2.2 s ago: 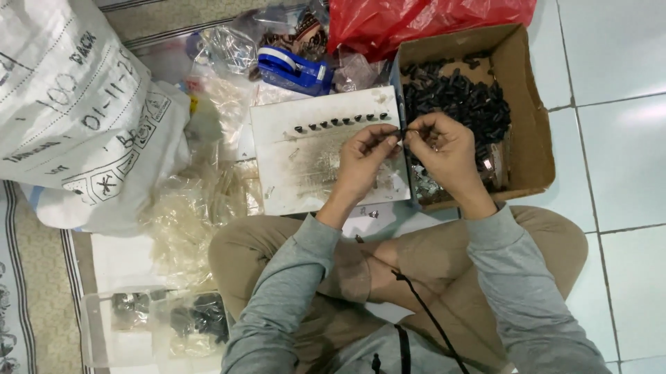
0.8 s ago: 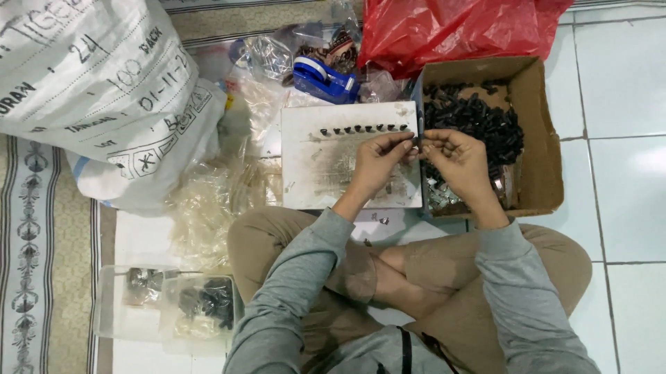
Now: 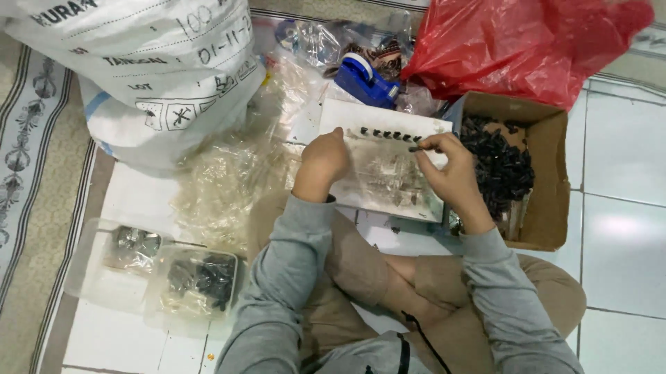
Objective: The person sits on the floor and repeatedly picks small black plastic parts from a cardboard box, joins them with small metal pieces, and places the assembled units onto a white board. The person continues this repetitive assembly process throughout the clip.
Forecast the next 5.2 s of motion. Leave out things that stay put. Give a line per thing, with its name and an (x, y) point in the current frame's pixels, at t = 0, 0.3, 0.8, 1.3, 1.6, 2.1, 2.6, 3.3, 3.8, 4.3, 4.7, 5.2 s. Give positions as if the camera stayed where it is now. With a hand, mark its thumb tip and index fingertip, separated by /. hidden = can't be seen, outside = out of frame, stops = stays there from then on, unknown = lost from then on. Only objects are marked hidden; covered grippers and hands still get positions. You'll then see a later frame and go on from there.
small black plastic part: (414, 149) (360, 124) stops
small metal piece: hidden hidden hidden hidden hidden hidden hidden (481, 156) (501, 151) (511, 150) (502, 151) (479, 166)
left hand: (336, 164)/(337, 139) (336, 157)/(337, 133) (338, 151)/(340, 128) (341, 144)/(343, 123) (348, 98)/(340, 102) (456, 132)/(457, 128) (466, 162)/(465, 165) (485, 158)/(478, 155) (503, 152)/(502, 148) (513, 152)/(509, 147) (504, 154)/(501, 148) (476, 165)/(478, 159)
right hand: (417, 151)/(421, 146) (362, 130)/(360, 123) (356, 128)/(354, 123) (352, 130)/(350, 116) (404, 136)/(406, 122) (520, 197)/(524, 192) (535, 181)/(530, 169) (515, 177)/(517, 191) (496, 178)/(492, 176) (474, 165)/(475, 166) (479, 166)/(478, 167) (492, 167)/(487, 162)

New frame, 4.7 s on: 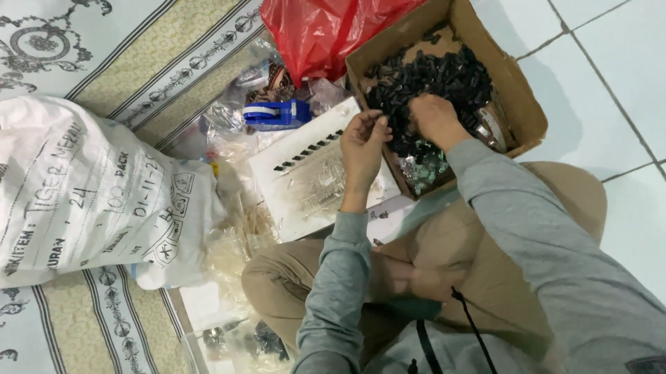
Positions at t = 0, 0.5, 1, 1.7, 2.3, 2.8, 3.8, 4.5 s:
small black plastic part: hidden hidden hidden hidden (419, 108) (362, 134) (360, 141) (353, 137)
small metal piece: (382, 116) (366, 148) (358, 156) (356, 149) (364, 149) (348, 139) (350, 143) (343, 140)
left hand: (382, 119)/(381, 113) (362, 150)/(362, 142) (351, 158)/(355, 153) (352, 152)/(356, 147) (361, 153)/(364, 147) (343, 144)/(345, 137) stops
right hand: (416, 115)/(417, 114) (419, 113)/(414, 110) (396, 122)/(391, 113) (408, 125)/(406, 119) (405, 112)/(409, 111) (362, 132)/(359, 133) (362, 143)/(360, 150) (347, 145)/(345, 134)

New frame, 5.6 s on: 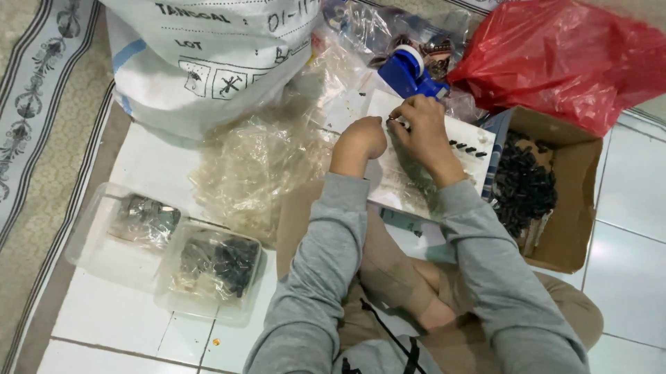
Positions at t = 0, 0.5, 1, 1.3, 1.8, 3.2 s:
left hand: (373, 142)/(375, 124) (379, 139)/(380, 124) (371, 127)/(377, 111) (412, 120)/(404, 101) (522, 207)/(531, 202) (545, 182)/(540, 177)
right hand: (393, 124)/(394, 118) (390, 129)/(395, 116) (488, 145)/(494, 149) (577, 209)/(578, 212) (552, 217)/(549, 214) (564, 188)/(559, 188)

